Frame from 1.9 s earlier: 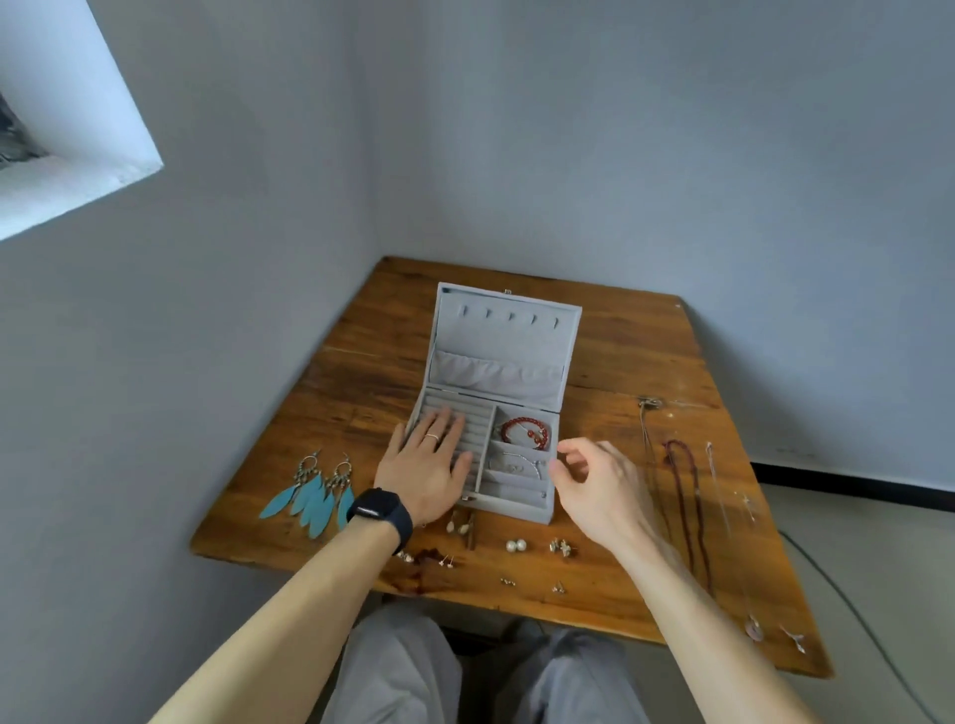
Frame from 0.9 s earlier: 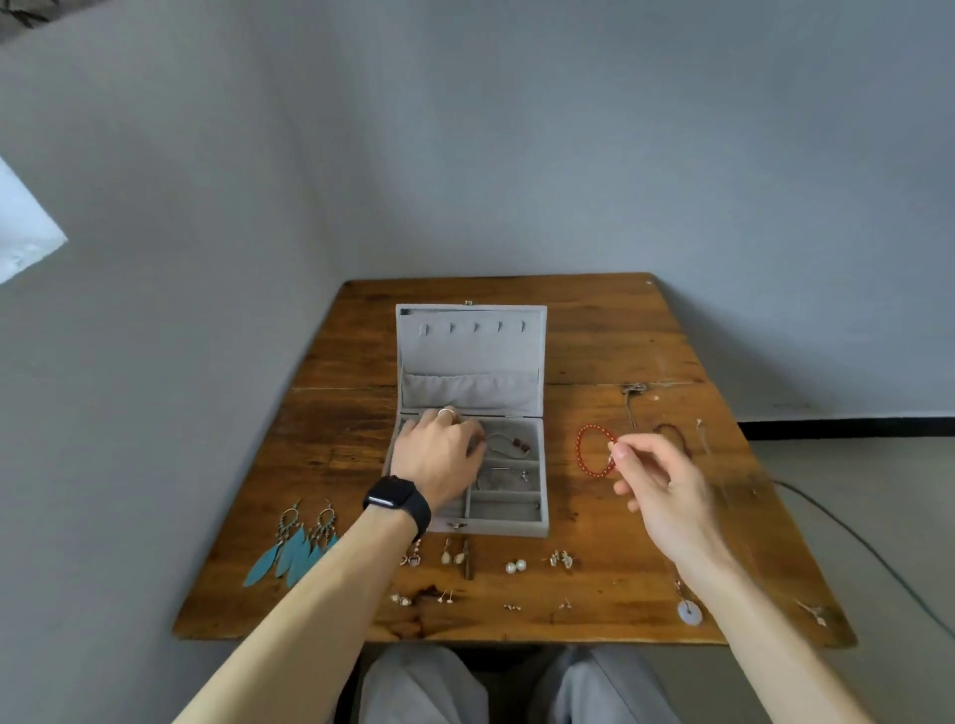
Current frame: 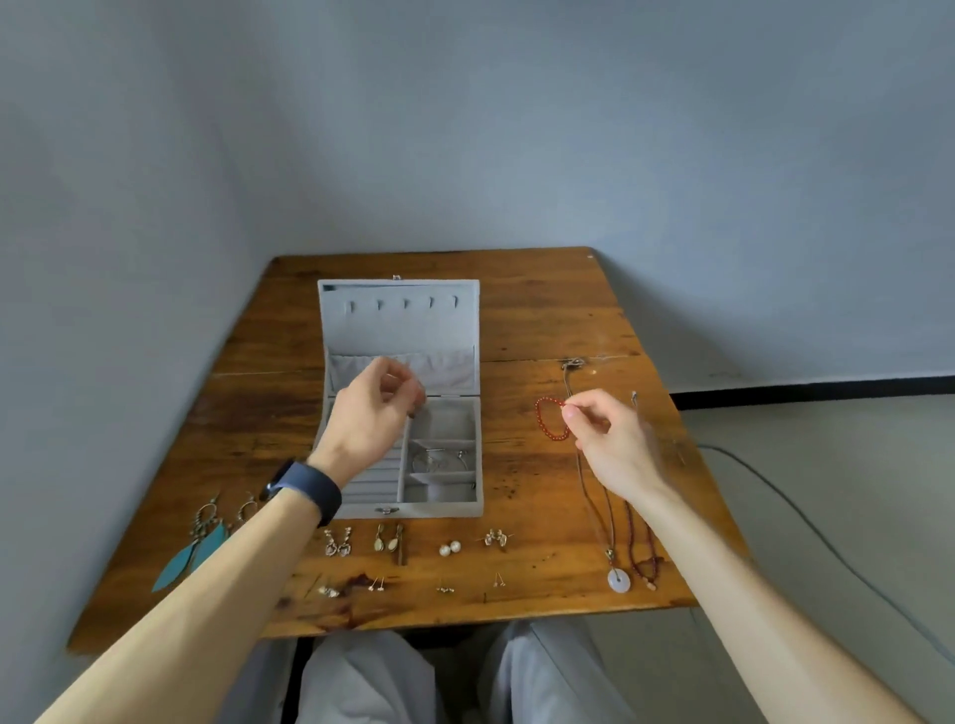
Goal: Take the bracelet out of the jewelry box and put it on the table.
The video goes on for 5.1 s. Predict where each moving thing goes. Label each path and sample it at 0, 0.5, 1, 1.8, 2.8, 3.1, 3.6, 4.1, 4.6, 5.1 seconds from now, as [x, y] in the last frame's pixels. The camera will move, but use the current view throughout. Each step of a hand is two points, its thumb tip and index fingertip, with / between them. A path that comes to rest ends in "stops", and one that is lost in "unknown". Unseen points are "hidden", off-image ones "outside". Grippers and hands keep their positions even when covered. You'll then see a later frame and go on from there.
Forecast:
red beaded bracelet: [554, 418] [524, 394] stops
white cord bracelet with red beads: [415, 415] [453, 434] [558, 426] [535, 432] hidden hidden hidden hidden [529, 433] [529, 433]
thin silver bangle: [445, 457] [445, 457] [445, 457] [445, 457] [445, 457] [440, 451] [445, 443] [475, 430] [564, 468] [526, 482]
thin chain bracelet: hidden hidden hidden hidden hidden hidden [450, 453] [450, 453] [455, 442] [432, 446]
left hand: [414, 377]/[415, 381] [464, 400]/[466, 399] [560, 393]/[558, 398] [516, 401]/[505, 405] [393, 443]/[390, 410] [391, 440]/[386, 407] [391, 440]/[388, 408] [427, 436]/[429, 421] [436, 432]/[431, 430] [432, 428]/[425, 432]
right hand: [568, 407]/[562, 410] [540, 379]/[548, 382] [696, 444]/[703, 439] [697, 488]/[706, 461] [464, 446]/[465, 443] [448, 439]/[465, 426] [460, 429]/[460, 434] [486, 416]/[484, 416] [568, 472]/[559, 462] [543, 466]/[543, 468]

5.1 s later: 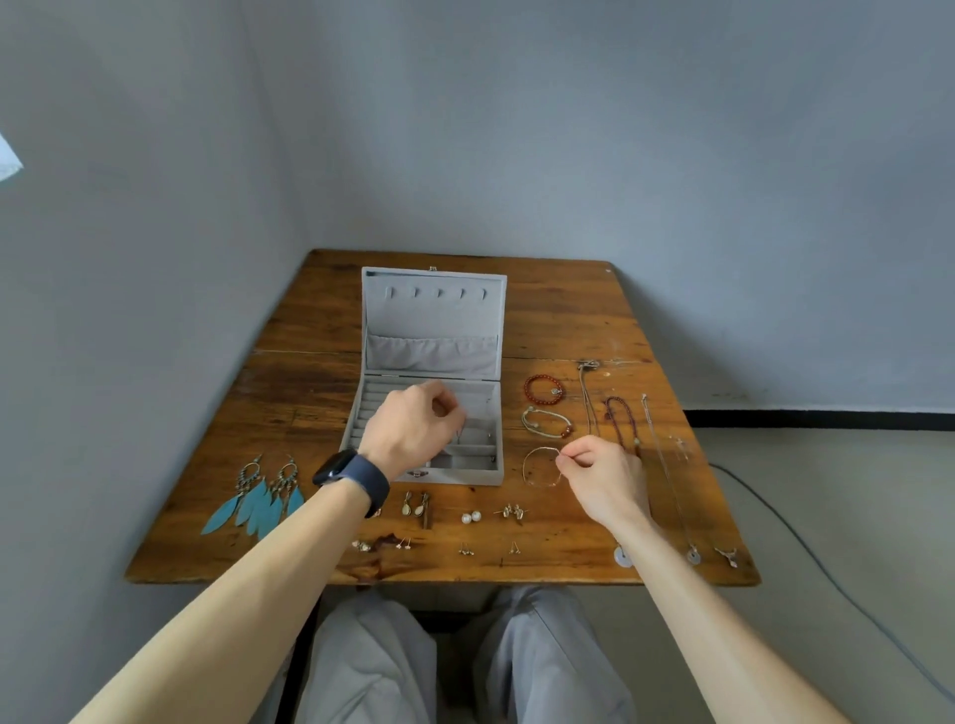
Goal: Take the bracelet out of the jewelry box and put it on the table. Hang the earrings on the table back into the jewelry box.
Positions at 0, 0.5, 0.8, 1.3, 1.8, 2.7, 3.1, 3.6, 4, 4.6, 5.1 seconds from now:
thin chain bracelet: [460, 425] [501, 436] [530, 457] [564, 535] [563, 514] [580, 515] stops
turquoise feather earring: [279, 500] [279, 500] [279, 500] [279, 500] [279, 500] [279, 500] [279, 500] [279, 500] [288, 507] [305, 523] [490, 554]
turquoise feather earring: [240, 499] [240, 499] [240, 499] [240, 499] [240, 499] [240, 499] [240, 499] [240, 499] [236, 504] [231, 512] [460, 570]
left hand: [464, 406]/[457, 410] [501, 407]/[500, 417] [537, 436]/[536, 442] [534, 515]/[528, 522] [535, 499]/[522, 495] [416, 510]/[416, 467] [255, 513]/[253, 479] [246, 443]/[248, 425] [252, 446]/[261, 444] [258, 461]/[263, 447] [486, 521]/[478, 494]
right hand: [560, 452]/[559, 454] [565, 449]/[580, 442] [540, 470]/[531, 443] [605, 546]/[598, 542] [599, 512]/[594, 509] [508, 521]/[498, 499] [354, 511]/[347, 489] [271, 445]/[281, 427] [276, 447]/[279, 444] [318, 457]/[312, 437] [491, 514]/[501, 497]

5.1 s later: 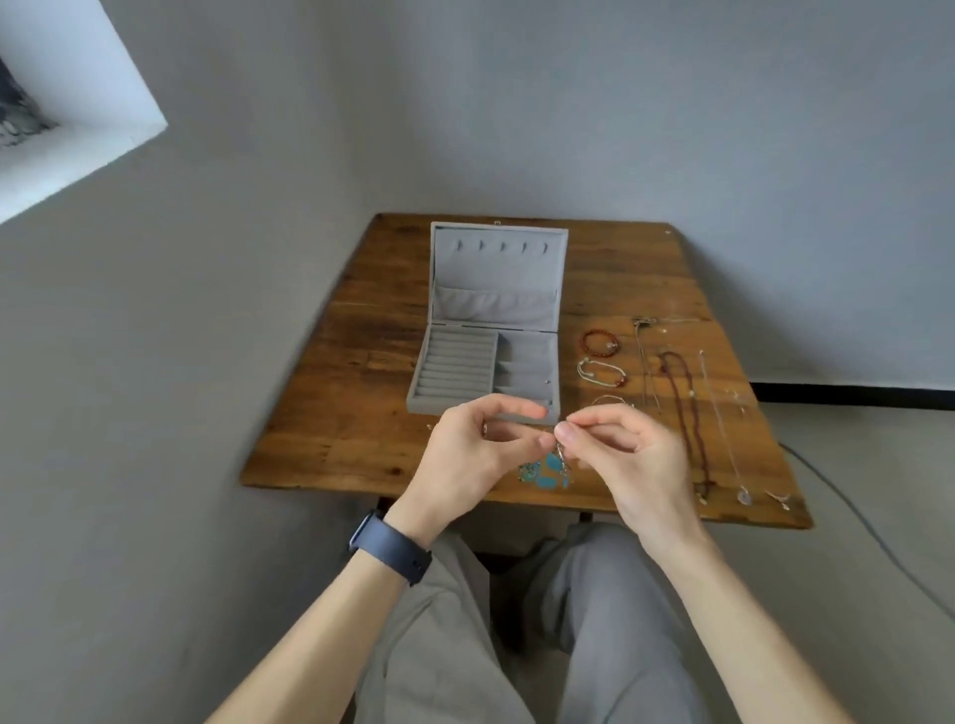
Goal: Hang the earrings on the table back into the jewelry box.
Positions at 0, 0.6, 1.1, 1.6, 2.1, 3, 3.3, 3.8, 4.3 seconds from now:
turquoise feather earring: [557, 463] [565, 491] [566, 506] [523, 487] [529, 480] [561, 477] [511, 380] [473, 274] [462, 267]
turquoise feather earring: [533, 469] [555, 490] [514, 486] [493, 466] [497, 479] [485, 457] [456, 409] [424, 282] [427, 281]
left hand: [554, 435]/[546, 414] [577, 447]/[574, 437] [559, 439]/[562, 437] [533, 410]/[540, 415] [532, 422]/[536, 428] [519, 394]/[525, 399] [489, 354]/[495, 354] [440, 261]/[425, 238] [448, 253]/[443, 239]
right hand: [558, 429]/[568, 415] [584, 451]/[588, 430] [562, 447]/[570, 419] [530, 461]/[546, 427] [526, 457]/[542, 426] [543, 413]/[534, 413] [513, 365]/[507, 368] [475, 249]/[467, 259] [466, 240]/[458, 247]

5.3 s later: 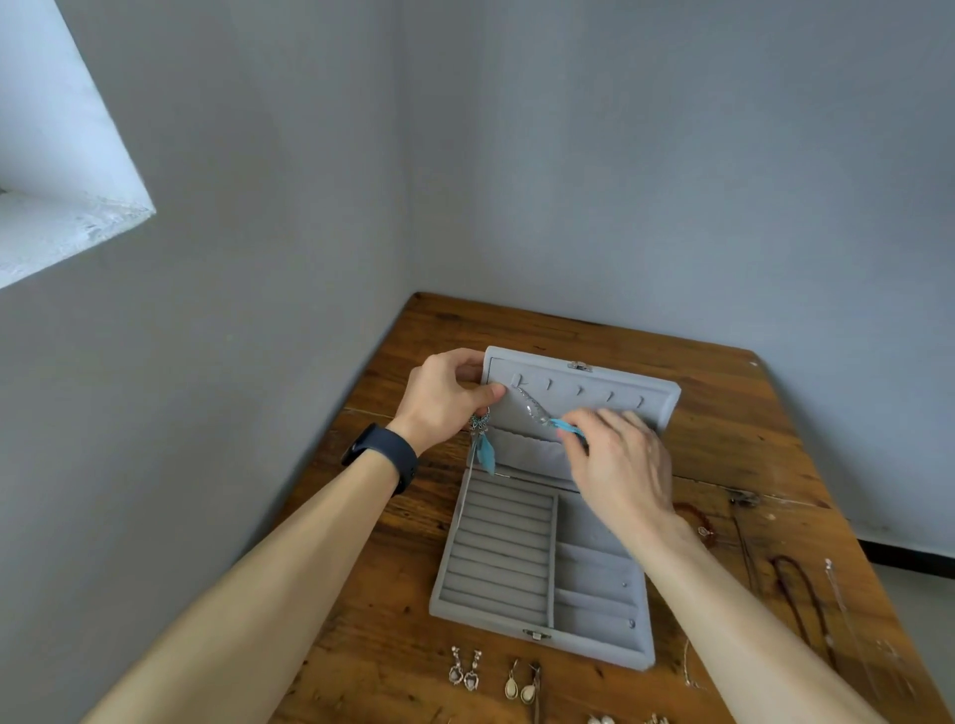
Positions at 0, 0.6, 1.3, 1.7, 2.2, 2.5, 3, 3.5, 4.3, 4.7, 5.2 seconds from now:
turquoise feather earring: [549, 418] [531, 427] [506, 419] [508, 419] stops
turquoise feather earring: [482, 445] [482, 444] [479, 444] [480, 447] [548, 669] outside outside outside [571, 533] [556, 503] [553, 451]
left hand: [500, 386]/[497, 357] [500, 386]/[499, 359] [499, 389]/[497, 361] [490, 391]/[486, 358] [525, 562]/[519, 512] [567, 700]/[552, 621] [577, 701]/[623, 633] [581, 625]/[582, 551] [536, 460]/[529, 415] [532, 441]/[515, 412] [500, 402]/[487, 368]
right hand: [567, 431]/[573, 425] [549, 438]/[555, 427] [510, 469]/[507, 436] [524, 461]/[524, 431] [539, 598]/[528, 596] outside outside/[601, 687] [584, 646]/[570, 637] [538, 470]/[527, 472] [536, 454]/[518, 454] [538, 399]/[536, 405]

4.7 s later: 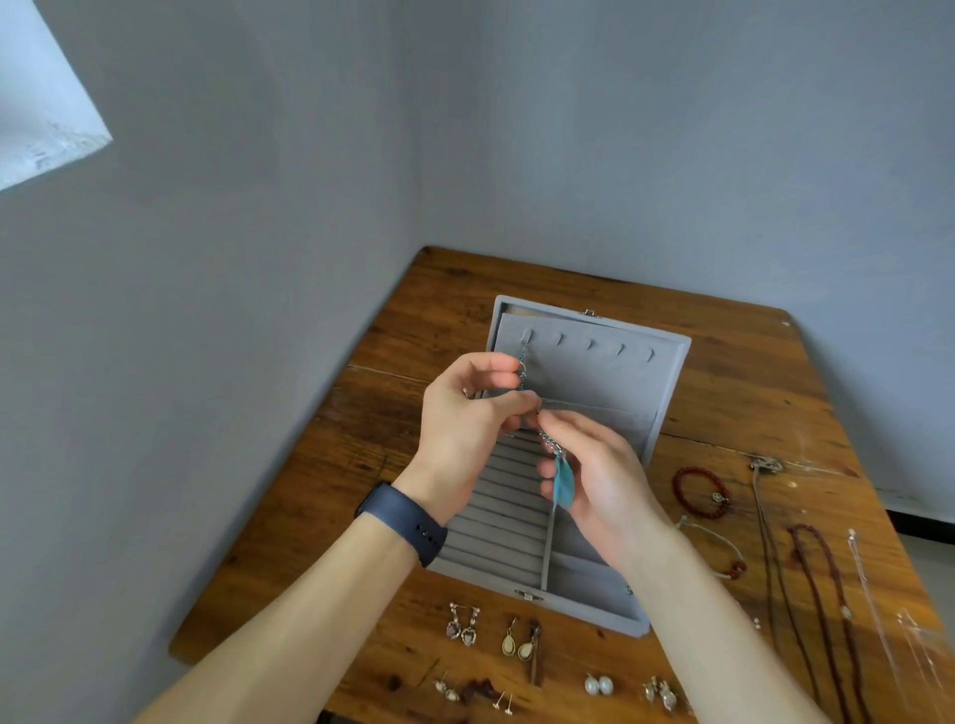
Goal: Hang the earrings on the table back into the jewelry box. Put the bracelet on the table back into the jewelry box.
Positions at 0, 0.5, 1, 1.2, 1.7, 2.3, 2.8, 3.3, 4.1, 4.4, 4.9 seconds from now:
red beaded bracelet: [701, 493] [701, 493] [701, 493] [701, 493] [701, 493] [701, 493] [701, 493] [701, 493] [707, 498] [791, 551] outside
turquoise feather earring: [558, 464] [558, 411] [539, 389] [537, 393] [546, 385] [525, 383] stops
left hand: [536, 400]/[519, 369] [504, 359]/[491, 323] [498, 349]/[503, 348] [496, 350]/[491, 346] [495, 354]/[481, 348] [497, 348]/[490, 330] [450, 474]/[442, 442] [433, 557]/[433, 516] [430, 555]/[432, 515] [507, 534]/[506, 490] [704, 544]/[692, 538]
right hand: [540, 414]/[521, 413] [544, 355]/[543, 363] [522, 346]/[529, 361] [519, 351]/[525, 366] [560, 392]/[563, 386] [576, 431]/[578, 407] [622, 616]/[644, 568] [673, 604]/[668, 571] [728, 514]/[716, 507] [816, 558]/[823, 545] outside

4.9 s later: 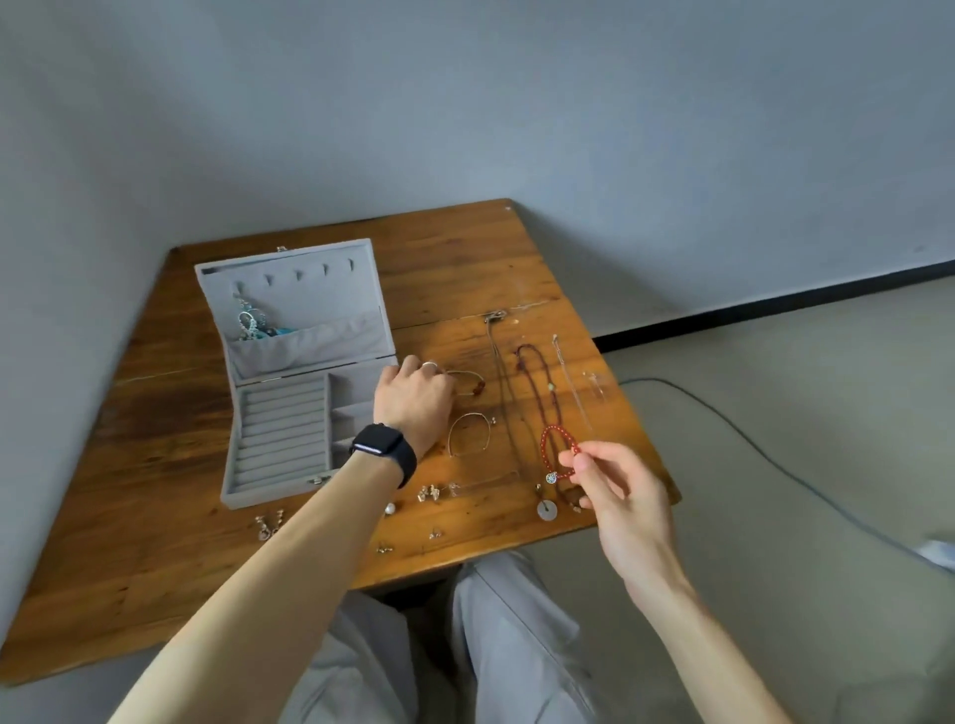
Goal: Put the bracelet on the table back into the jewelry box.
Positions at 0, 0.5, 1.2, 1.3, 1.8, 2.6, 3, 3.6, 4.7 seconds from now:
red beaded bracelet: [560, 452] [467, 403] [353, 390] stops
white cord bracelet with red beads: [466, 384] [330, 358] [212, 401] [221, 396] [342, 371] [359, 389] [379, 373] [328, 357] [362, 389]
left hand: [448, 386]/[447, 387] [320, 348]/[321, 347] [203, 395]/[207, 391] [212, 390]/[221, 388] [327, 360]/[333, 360] [282, 422]/[270, 390] [268, 443]/[254, 405] stops
right hand: [580, 461]/[572, 449] [487, 402]/[482, 391] [381, 379]/[379, 377] [380, 378]/[377, 376] [339, 389]/[336, 384] [369, 367]/[374, 359] [392, 349]/[399, 347] [329, 333]/[335, 327] [377, 388]/[379, 372]

